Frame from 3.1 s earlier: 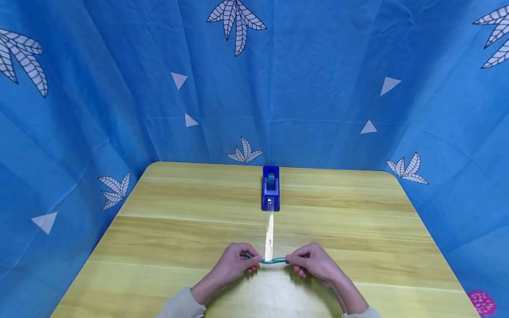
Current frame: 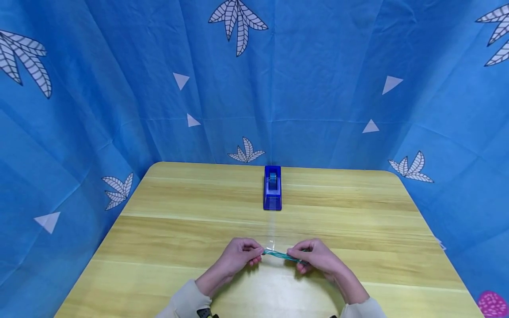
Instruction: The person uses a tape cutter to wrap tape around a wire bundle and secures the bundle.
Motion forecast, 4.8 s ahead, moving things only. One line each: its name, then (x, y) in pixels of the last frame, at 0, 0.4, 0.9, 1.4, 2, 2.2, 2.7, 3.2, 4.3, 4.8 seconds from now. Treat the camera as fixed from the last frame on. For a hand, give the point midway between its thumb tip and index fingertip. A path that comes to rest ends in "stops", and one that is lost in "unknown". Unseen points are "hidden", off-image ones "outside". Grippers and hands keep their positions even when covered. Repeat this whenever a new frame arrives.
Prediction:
right hand: (288, 254) (288, 257) (288, 253) (288, 246) (288, 249) (290, 247) (291, 244) (288, 242) (288, 247) (288, 248)

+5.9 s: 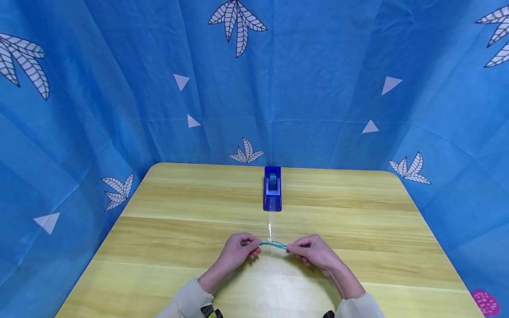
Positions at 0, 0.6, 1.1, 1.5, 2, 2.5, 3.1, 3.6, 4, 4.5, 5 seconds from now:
right hand: (288, 249) (288, 244) (290, 246) (290, 243) (291, 241) (290, 238) (290, 241) (291, 238) (290, 237) (291, 236) (287, 235)

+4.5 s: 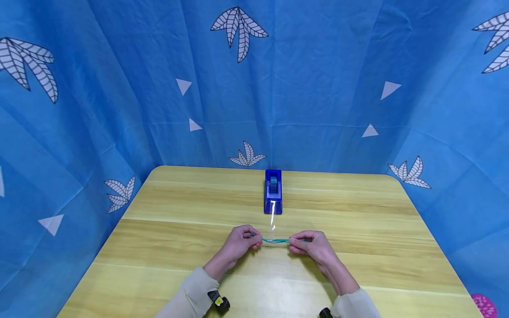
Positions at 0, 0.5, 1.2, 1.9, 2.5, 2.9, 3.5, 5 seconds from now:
left hand: (263, 236) (262, 236) (264, 236) (263, 235) (265, 235) (264, 234) (263, 232) (264, 224)
right hand: (291, 239) (287, 238) (288, 238) (287, 236) (290, 236) (290, 236) (294, 226) (294, 230)

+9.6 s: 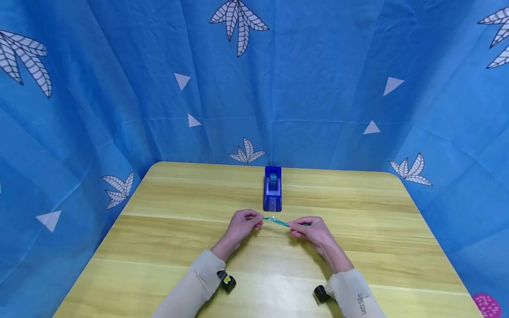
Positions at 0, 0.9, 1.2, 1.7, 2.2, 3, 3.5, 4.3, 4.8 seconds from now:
right hand: (291, 223) (293, 219) (293, 220) (293, 219) (295, 212) (291, 217) stops

